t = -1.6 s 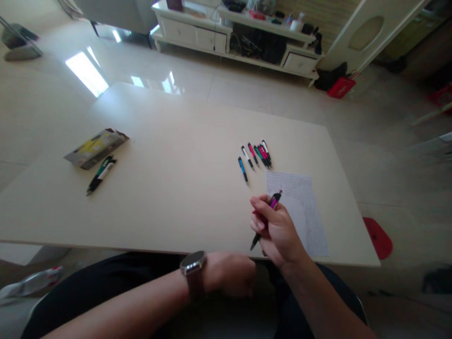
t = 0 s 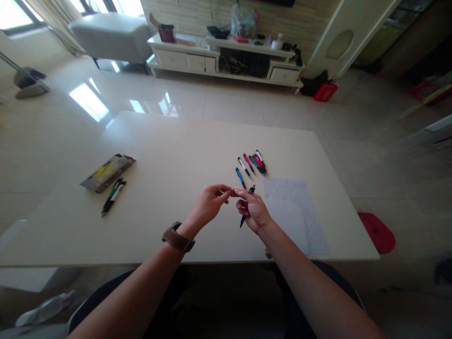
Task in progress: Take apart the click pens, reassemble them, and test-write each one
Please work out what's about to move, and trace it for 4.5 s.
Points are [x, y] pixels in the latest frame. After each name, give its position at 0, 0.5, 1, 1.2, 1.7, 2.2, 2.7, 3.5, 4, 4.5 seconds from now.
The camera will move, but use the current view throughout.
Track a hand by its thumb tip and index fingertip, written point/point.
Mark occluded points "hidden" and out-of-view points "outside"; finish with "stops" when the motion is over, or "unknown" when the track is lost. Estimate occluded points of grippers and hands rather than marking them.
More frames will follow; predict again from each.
purple click pen (barrel): [248, 200] [247, 200] [248, 198] [248, 198] [251, 202] [250, 202] [258, 197] [274, 195] [271, 195] [249, 201]
left hand: [233, 192]/[235, 192] [227, 189]/[230, 192] [230, 194]/[234, 197] [228, 192]/[231, 198] [230, 188]/[229, 192] [231, 190]/[231, 193] [259, 277]/[249, 278] [257, 276]/[261, 284] [241, 236]/[246, 239] [231, 190]/[233, 190]
right hand: [236, 191]/[233, 191] [233, 192]/[229, 192] [235, 192]/[234, 197] [235, 193]/[232, 195] [244, 188]/[238, 189] [243, 189]/[239, 189] [261, 178]/[265, 197] [289, 173]/[280, 201] [276, 174]/[273, 198] [242, 186]/[239, 190]

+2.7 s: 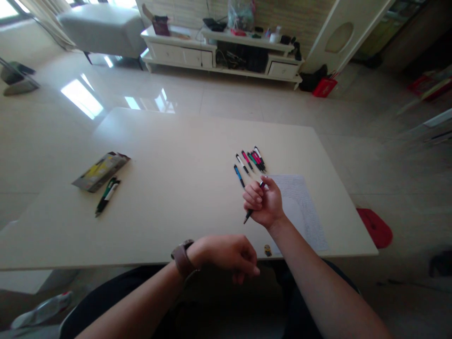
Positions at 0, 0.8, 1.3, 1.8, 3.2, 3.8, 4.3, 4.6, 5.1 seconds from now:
purple click pen (barrel): [257, 194] [273, 192] [270, 192] [248, 199] [247, 199] [246, 201] stops
left hand: [258, 275]/[248, 277] [256, 274]/[260, 282] [240, 234]/[245, 237] [229, 187]/[231, 188] [229, 187]/[232, 188] [228, 188]/[228, 190] [223, 188]/[225, 191] [226, 192]/[228, 195] [227, 184]/[227, 185]
right hand: [260, 175]/[264, 194] [289, 169]/[279, 198] [275, 170]/[272, 195] [240, 183]/[237, 188] [240, 185]/[234, 188] [238, 186]/[233, 188] [234, 190]/[229, 188] [234, 190]/[230, 192] [235, 189]/[227, 185]

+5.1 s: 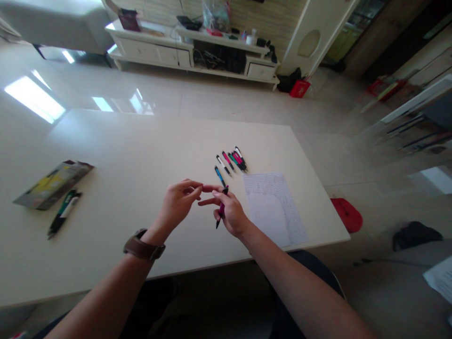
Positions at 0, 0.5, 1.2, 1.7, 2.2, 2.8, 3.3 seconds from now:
purple click pen (barrel): [222, 205] [217, 206] [227, 199] [224, 196] [216, 194] [222, 200] [222, 201]
left hand: [204, 187]/[205, 188] [199, 185]/[201, 187] [206, 194]/[203, 198] [243, 308]/[244, 321] [246, 304]/[252, 316] [242, 305]/[253, 323] [244, 310]/[258, 315]
right hand: [212, 192]/[204, 189] [206, 198]/[197, 187] [217, 191]/[211, 186] [214, 195]/[211, 195] [210, 199]/[207, 198] [219, 188]/[211, 192] [218, 189]/[212, 194]

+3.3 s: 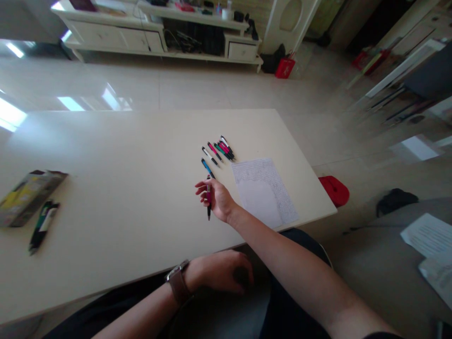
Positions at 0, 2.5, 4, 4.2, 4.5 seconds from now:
purple click pen (barrel): [209, 193] [208, 191] [180, 180] stops
left hand: [240, 289]/[253, 291] [244, 274]/[258, 280] [179, 173]/[179, 173] [179, 174]/[179, 175] [176, 175]/[174, 176]
right hand: [203, 182]/[198, 187] [209, 176]/[197, 184] [194, 183]/[193, 198] [192, 187]/[199, 192] [189, 186]/[197, 187]

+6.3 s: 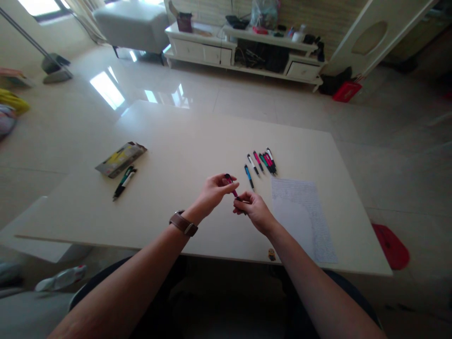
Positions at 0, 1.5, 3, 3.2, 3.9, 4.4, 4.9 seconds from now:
purple click pen (barrel): [232, 188] hidden hidden hidden hidden [208, 192] [208, 192]
thin ink refill: hidden [225, 206] [223, 206] [220, 202] [214, 191] [218, 198] [216, 200]
left hand: [239, 183]/[235, 181] [216, 203]/[224, 197] [222, 204]/[224, 206] [215, 198]/[216, 202] [207, 194]/[209, 197] [219, 209]/[219, 205] [225, 205]/[226, 207]
right hand: [233, 201]/[238, 202] [231, 208]/[229, 210] [230, 210]/[226, 211] [232, 208]/[230, 209] [238, 203]/[238, 206] [234, 206]/[233, 208] [227, 206]/[226, 209]

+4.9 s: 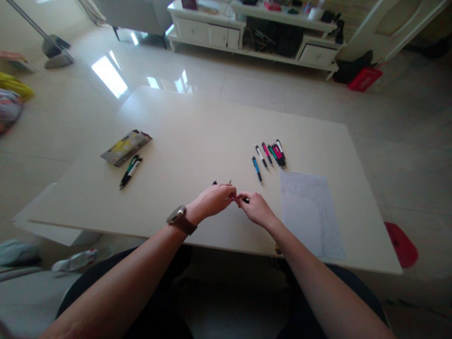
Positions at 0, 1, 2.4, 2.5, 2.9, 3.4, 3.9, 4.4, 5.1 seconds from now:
purple click pen (barrel): [215, 183] [215, 183] [215, 183] [215, 183] [215, 183] [215, 183] [212, 189] [212, 190] [211, 198]
black pen grip section: [244, 200] [236, 189] [236, 188] [233, 188] [220, 200] [218, 201] [224, 204] stops
small pen tip cone: hidden hidden [243, 189] [245, 188] [241, 191] [235, 195] [234, 196] [239, 198] [238, 202]
left hand: [232, 197]/[233, 199] [234, 190]/[235, 192] [231, 186]/[225, 196] [229, 187]/[224, 195] [214, 202]/[214, 203] [213, 205]/[214, 200] [210, 197]/[212, 196] [212, 188]/[211, 194] [164, 256]/[167, 248]
right hand: [235, 199]/[234, 201] [240, 186]/[242, 195] [242, 187]/[245, 188] [244, 188]/[246, 188] [240, 192]/[242, 192] [236, 201]/[233, 199] [236, 205]/[231, 198] [240, 202]/[235, 196] [365, 298]/[358, 285]

